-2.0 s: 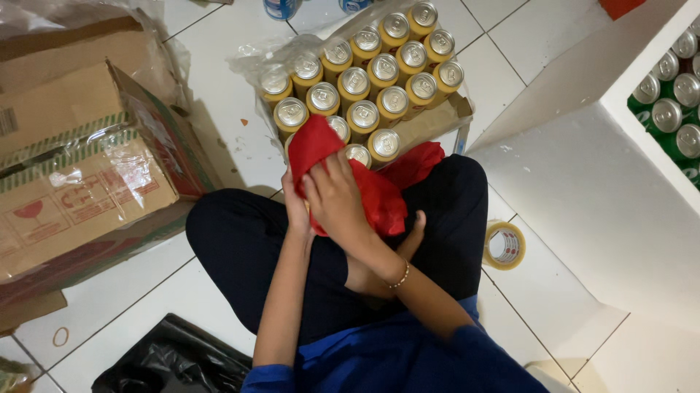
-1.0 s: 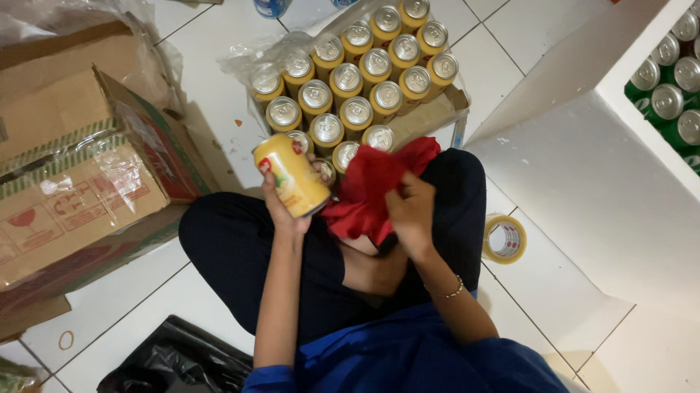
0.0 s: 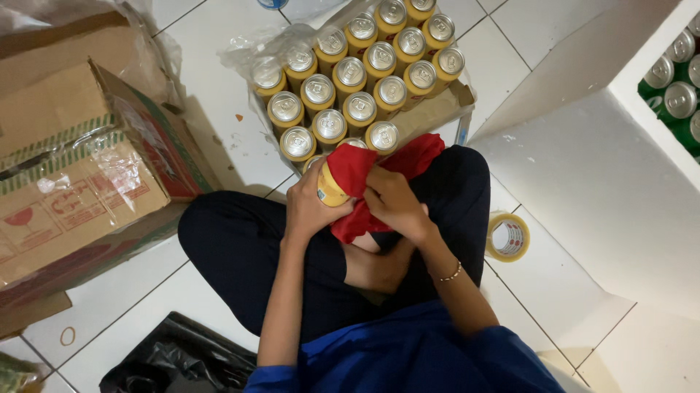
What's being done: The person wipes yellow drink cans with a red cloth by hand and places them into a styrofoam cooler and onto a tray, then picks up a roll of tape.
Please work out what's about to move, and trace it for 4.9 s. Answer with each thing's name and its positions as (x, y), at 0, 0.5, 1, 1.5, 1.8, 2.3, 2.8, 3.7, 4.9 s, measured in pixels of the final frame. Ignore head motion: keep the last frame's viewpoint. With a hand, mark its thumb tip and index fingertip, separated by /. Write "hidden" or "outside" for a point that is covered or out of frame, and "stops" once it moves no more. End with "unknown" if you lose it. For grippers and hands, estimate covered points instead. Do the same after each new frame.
red cloth: (359, 180) (358, 186) (354, 183) (363, 181) (373, 189) (370, 192) (367, 194) (376, 190) (381, 193)
yellow drink can: (331, 183) (331, 184) (331, 186) (333, 181) (321, 173) (289, 171) (290, 170) (290, 175) (309, 192)
left hand: (356, 208)/(330, 162) (354, 204)/(330, 164) (360, 204)/(333, 165) (356, 198)/(329, 164) (348, 189)/(314, 159) (278, 168)/(292, 161) (267, 161)/(290, 151) (281, 169)/(286, 156) (287, 176)/(315, 166)
right hand: (369, 188)/(365, 199) (366, 192)/(365, 207) (365, 192)/(361, 206) (372, 190)/(367, 198) (390, 179)/(378, 176) (317, 222)/(310, 216) (308, 239)/(315, 204) (338, 194)/(331, 187) (322, 196)/(320, 162)

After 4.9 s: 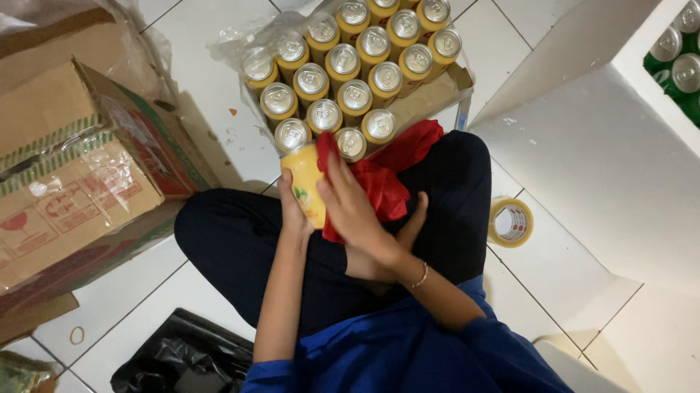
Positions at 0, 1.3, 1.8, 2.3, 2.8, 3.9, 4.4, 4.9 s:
red cloth: (377, 183) (378, 182) (376, 189) (374, 190) (370, 189) (433, 236) (429, 242) (429, 242)
yellow drink can: (306, 186) (310, 164) (312, 168) (309, 170) (295, 156) (350, 183) (375, 193) (414, 169)
left hand: (283, 170)/(312, 158) (317, 166)/(310, 152) (293, 160)/(309, 149) (278, 165)/(305, 154) (305, 166)/(301, 158) (367, 211)/(341, 161) (379, 224)/(373, 176) (393, 205)/(376, 159)
right hand: (317, 189)/(314, 155) (313, 166)/(332, 128) (311, 216)/(334, 172) (335, 192)/(330, 184) (290, 235)/(303, 187) (543, 348)/(534, 335) (366, 229)/(377, 173) (428, 202)/(441, 148)

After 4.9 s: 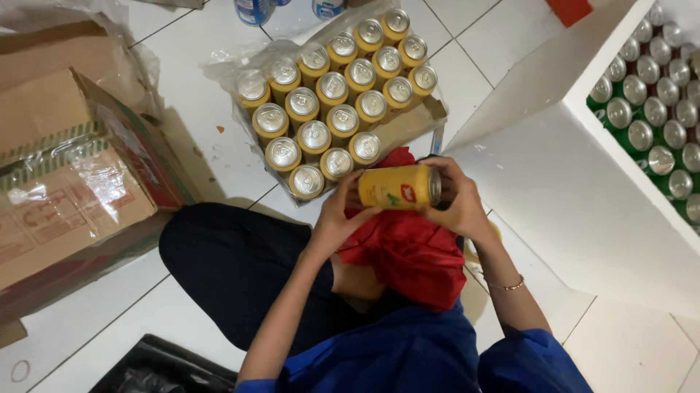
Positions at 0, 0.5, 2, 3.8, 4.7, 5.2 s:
red cloth: (410, 249) (410, 249) (410, 249) (410, 249) (410, 249) (378, 207)
yellow drink can: (398, 188) (425, 165) (388, 134) (395, 133) stops
yellow drink can: hidden hidden outside outside (322, 166) (309, 170)
left hand: (381, 219)/(364, 177) (406, 195)/(379, 161) (416, 190)/(396, 169) (382, 233)/(382, 199) (319, 170)/(337, 169) (285, 166)/(306, 157)
right hand: (413, 216)/(424, 168) (430, 182)/(449, 149) (384, 165)/(383, 117) outside (365, 263)/(374, 202) (400, 200)/(397, 181)

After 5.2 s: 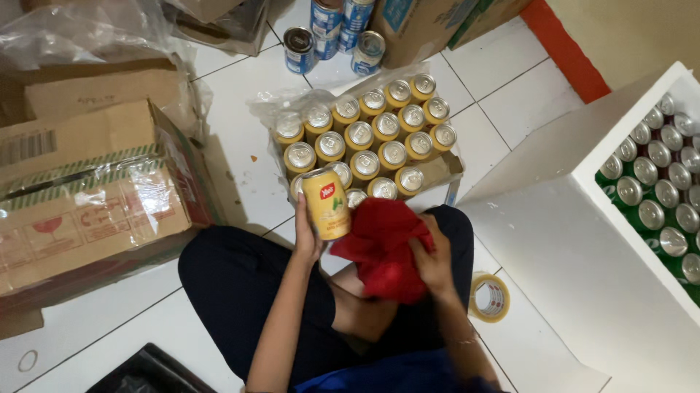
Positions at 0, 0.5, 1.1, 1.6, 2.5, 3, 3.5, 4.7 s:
red cloth: (385, 247) (341, 233) (346, 232) (353, 235) (340, 242) (343, 237) (345, 249) (331, 259)
yellow drink can: (326, 203) (324, 204) hidden hidden (309, 206) (305, 202) (320, 198) (304, 205)
left hand: (304, 197)/(325, 192) (319, 197)/(341, 196) (306, 199)/(325, 193) (318, 203)/(334, 200) (296, 198)/(321, 192) (310, 209)/(325, 202) (316, 200)/(329, 198) (301, 209)/(322, 199)
right hand: (407, 243)/(406, 225) (354, 202)/(354, 185) (315, 255)/(309, 228) (330, 244)/(325, 222) (336, 223)/(347, 199) (323, 242)/(326, 214) (324, 260)/(323, 236) (320, 238)/(337, 205)

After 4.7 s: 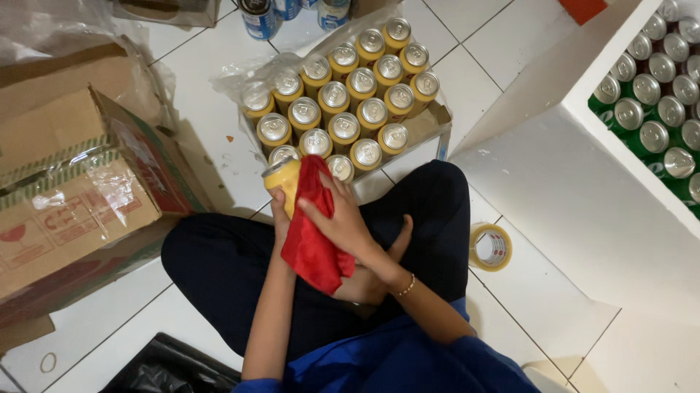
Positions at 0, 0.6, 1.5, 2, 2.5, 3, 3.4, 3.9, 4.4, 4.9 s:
red cloth: (315, 231) (317, 238) (325, 238) (329, 236) (322, 223) (326, 246) (356, 216) (363, 211) (348, 219) (324, 231)
yellow drink can: (284, 180) (268, 184) (275, 180) (272, 185) (271, 182) (290, 180) (316, 189) (322, 194) (296, 191) (297, 186)
left hand: (277, 184)/(300, 171) (248, 182)/(271, 165) (264, 177)/(280, 170) (262, 177)/(278, 171) (272, 182)/(284, 172) (319, 186)/(284, 170) (337, 203)/(314, 174) (337, 213)/(321, 184) (330, 219)/(309, 185) (282, 189)/(307, 180)
right hand: (299, 211)/(313, 174) (319, 228)/(325, 198) (315, 234)/(305, 207) (319, 243)/(306, 217) (312, 216)/(301, 194) (318, 205)/(315, 209) (358, 202)/(360, 182) (340, 239)/(333, 214) (340, 235)/(330, 207) (320, 212)/(318, 186)

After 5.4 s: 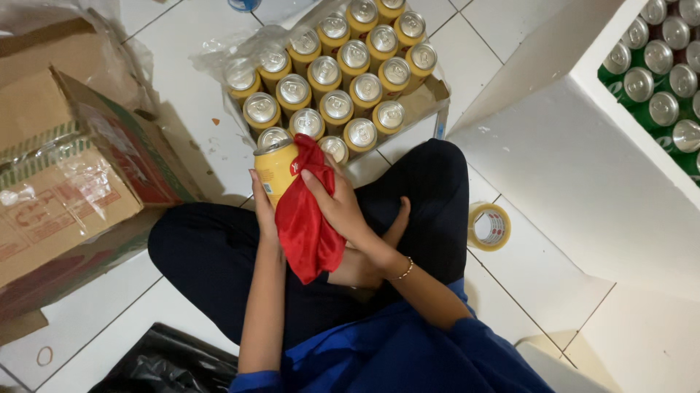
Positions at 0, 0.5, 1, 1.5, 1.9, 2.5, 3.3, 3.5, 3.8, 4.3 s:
red cloth: (308, 216) (321, 247) (329, 244) (365, 255) stops
yellow drink can: (278, 170) (305, 181) (304, 184) (286, 182) (349, 219) (419, 179) (430, 100) (426, 102) (419, 103) (441, 95)
left hand: (249, 169)/(281, 157) (311, 186)/(303, 163) (328, 209)/(287, 153) (294, 191)/(274, 159) (358, 238)/(346, 172) (375, 180)/(373, 165) (367, 201)/(371, 174) (366, 201)/(371, 177) (368, 199)/(372, 178) (368, 196)/(378, 175)
right hand: (304, 176)/(299, 161) (299, 243)/(296, 212) (327, 228)/(331, 206) (363, 271)/(345, 232) (375, 224)/(367, 171) (424, 202)/(445, 157) (424, 126)/(444, 89) (418, 129)/(426, 86) (405, 130)/(403, 87) (469, 115)/(468, 57)

